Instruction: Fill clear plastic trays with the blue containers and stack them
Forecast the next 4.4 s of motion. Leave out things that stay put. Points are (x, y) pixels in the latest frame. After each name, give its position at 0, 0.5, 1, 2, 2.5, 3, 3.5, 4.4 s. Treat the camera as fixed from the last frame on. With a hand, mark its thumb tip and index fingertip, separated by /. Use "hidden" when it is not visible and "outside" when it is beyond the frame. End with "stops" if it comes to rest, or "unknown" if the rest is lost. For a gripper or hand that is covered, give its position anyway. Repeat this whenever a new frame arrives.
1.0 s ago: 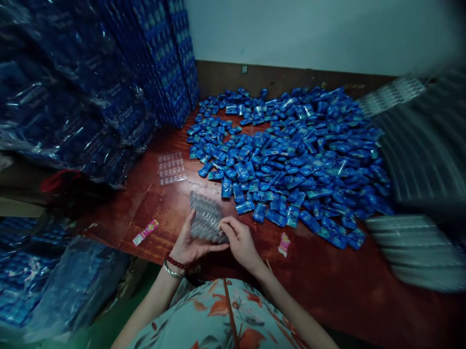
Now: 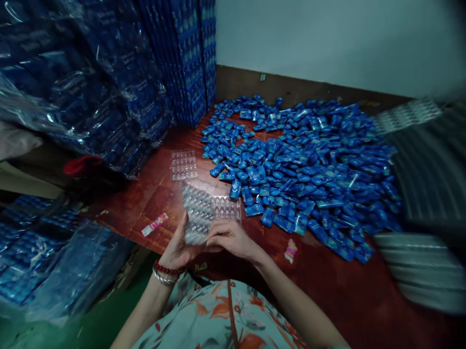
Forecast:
stack of clear plastic trays: (199, 213) (198, 210) (206, 206) (227, 214) (220, 215) (219, 214) (224, 213) (222, 217)
clear plastic tray: hidden (249, 157) (231, 168) stops
clear plastic tray: hidden hidden hidden (269, 217) (270, 226) stops
clear plastic tray: hidden hidden hidden hidden hidden hidden (256, 191) (293, 197)
left hand: (190, 211)/(208, 215) (186, 208)/(200, 203) (200, 205)/(215, 207) (221, 210)/(233, 212) (211, 210)/(229, 212) (206, 211)/(228, 211) (216, 206)/(231, 205) (212, 214)/(231, 216)
right hand: (204, 240)/(206, 246) (245, 190)/(241, 188) (209, 234)/(211, 236) (246, 249)/(247, 235) (226, 246)/(223, 242) (225, 240)/(224, 245) (286, 212)/(279, 209) (223, 242)/(218, 244)

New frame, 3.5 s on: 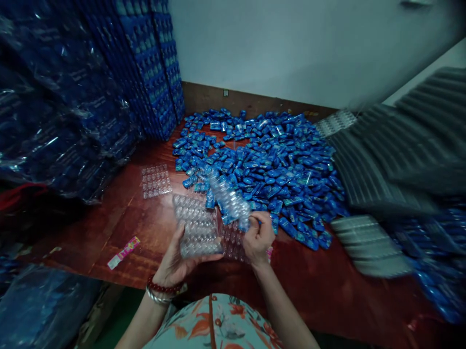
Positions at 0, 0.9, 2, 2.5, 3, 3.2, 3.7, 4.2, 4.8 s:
stack of clear plastic trays: (197, 228) (195, 232) (183, 219) (193, 226) (195, 225) (194, 228) (199, 223) (198, 215) (179, 202)
clear plastic tray: (229, 199) (263, 199) stops
left hand: (187, 222)/(204, 218) (183, 231)/(204, 229) (175, 220)/(196, 218) (176, 225)/(206, 225) (184, 225)/(210, 227) (179, 224)/(210, 230) (185, 221)/(208, 226) (200, 238)/(198, 232) (176, 207)/(164, 196)
right hand: (253, 217)/(248, 214) (196, 259)/(192, 262) (191, 251)/(186, 251) (192, 251)/(188, 258) (190, 262)/(187, 265) (190, 252)/(186, 260) (190, 252)/(186, 256) (200, 235)/(190, 239) (236, 216)/(229, 213)

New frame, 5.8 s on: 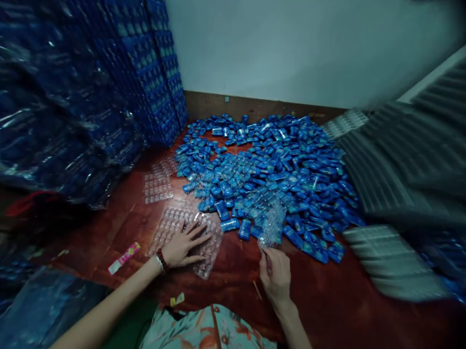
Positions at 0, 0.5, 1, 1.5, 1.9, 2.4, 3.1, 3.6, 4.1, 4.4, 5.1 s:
clear plastic tray: (170, 231) (143, 216) stops
clear plastic tray: (203, 244) (176, 227) (176, 232) stops
clear plastic tray: (262, 203) (262, 203) (262, 203) (279, 192) (208, 152) (211, 157) stops
clear plastic tray: (234, 170) (234, 170) (234, 170) (234, 168) (184, 156) (189, 164) (189, 164) (189, 164) (189, 164) hidden hidden
clear plastic tray: (272, 225) (223, 264) (238, 261) (227, 273) stops
small blue container: hidden hidden hidden hidden hidden hidden (224, 239) (224, 239) (226, 228) (216, 234) (214, 259)
small blue container: hidden hidden hidden hidden hidden hidden (243, 250) (243, 250) (246, 234) (252, 246) (246, 255)
left hand: (201, 257)/(210, 235) (178, 223)/(188, 211) (222, 281)/(226, 259) (224, 176)/(239, 168) (180, 157)/(186, 148) (201, 190)/(208, 178) (214, 232)/(226, 223) (215, 251)/(222, 242) (226, 239)/(236, 228) (218, 237)/(214, 229) (202, 270)/(211, 257)
right hand: (263, 255)/(260, 248) (215, 303)/(210, 297) (275, 231)/(266, 210) (288, 205)/(283, 188) (224, 158)/(215, 150) (249, 178)/(251, 172) (266, 268)/(261, 254) (248, 259)/(239, 250) (245, 239)/(239, 226) (252, 251)/(255, 235) (247, 260)/(246, 254)

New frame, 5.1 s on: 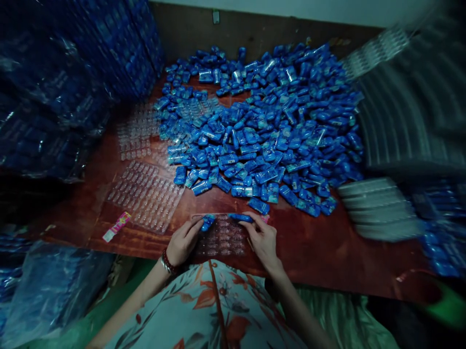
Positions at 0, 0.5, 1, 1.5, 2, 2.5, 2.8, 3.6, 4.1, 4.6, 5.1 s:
small blue container: (208, 223) (210, 216) (214, 212) (218, 206) stops
small blue container: (240, 218) (223, 214) (227, 211) (232, 206) stops
small blue container: hidden hidden (202, 188) (202, 185) (190, 209) (214, 216) (214, 212) (218, 210) stops
small blue container: hidden hidden (242, 192) (239, 190) (259, 211) (229, 216) (228, 214) (232, 211) stops
small blue container: hidden hidden hidden hidden hidden hidden hidden (207, 180) (214, 221) (219, 219) (216, 212)
small blue container: hidden hidden hidden hidden hidden hidden hidden (227, 184) (234, 222) (235, 222) (231, 215)
left hand: (197, 232)/(205, 220) (202, 223)/(211, 216) (208, 218)/(214, 216) (207, 188)/(204, 183) (190, 211)/(193, 203) (214, 221)/(222, 216) (214, 223)/(223, 212) (207, 181)/(211, 170) (203, 228)/(213, 218) (212, 223)/(223, 216) (195, 179)/(190, 171)
right hand: (242, 220)/(241, 215) (227, 219)/(223, 211) (224, 216)/(219, 214) (244, 195)/(235, 188) (261, 213)/(257, 204) (233, 221)/(225, 214) (229, 221)/(224, 209) (230, 183)/(224, 172) (244, 230)/(233, 221) (234, 225)/(224, 216) (256, 205)/(261, 202)

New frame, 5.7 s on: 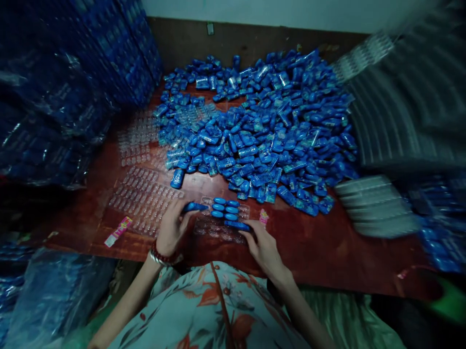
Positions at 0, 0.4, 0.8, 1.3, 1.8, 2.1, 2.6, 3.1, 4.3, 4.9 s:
small blue container: (194, 207) (212, 221) (215, 223) (216, 221) (211, 215) stops
small blue container: (237, 225) (235, 225) (229, 222) (228, 220) (225, 217) stops
small blue container: hidden hidden hidden hidden hidden (241, 185) (250, 230) (227, 225) (222, 221) (223, 222)
small blue container: hidden hidden hidden hidden hidden hidden hidden (229, 180) (210, 219) (209, 218)
left hand: (195, 209)/(195, 203) (204, 228)/(214, 219) (211, 229)/(221, 224) (206, 229)/(218, 220) (209, 208)/(217, 200) (229, 175)/(237, 172) (233, 181)/(238, 175) (227, 188)/(229, 177) (210, 228)/(219, 222) (220, 176)/(228, 176)
right hand: (246, 232)/(241, 223) (244, 233)/(231, 227) (234, 226)/(225, 222) (231, 223)/(225, 217) (246, 205)/(241, 197) (240, 187)/(240, 180) (255, 232)/(257, 222) (235, 230)/(224, 224) (229, 230)/(220, 221) (242, 186)/(243, 176)

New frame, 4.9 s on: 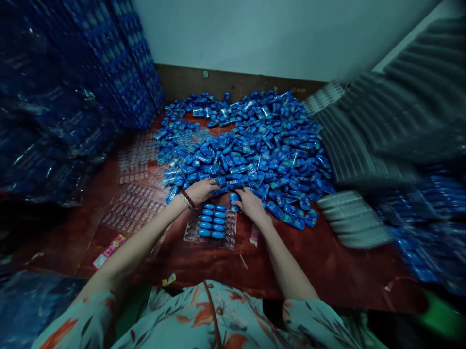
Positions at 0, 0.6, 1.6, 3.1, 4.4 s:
small blue container: (219, 184) (219, 184) (200, 245) (201, 237) (201, 237)
small blue container: (235, 202) (244, 207) (216, 248) (214, 242) (214, 242)
small blue container: hidden hidden hidden (192, 186) (201, 202)
small blue container: hidden hidden (251, 213) (254, 212) (232, 212)
left hand: (213, 193)/(221, 192) (211, 192)/(219, 182) (196, 258)/(207, 250) (196, 188)/(193, 184) (198, 203)/(202, 205)
right hand: (233, 202)/(234, 192) (244, 207)/(247, 197) (215, 253)/(211, 249) (256, 219)/(256, 214) (239, 216)/(230, 212)

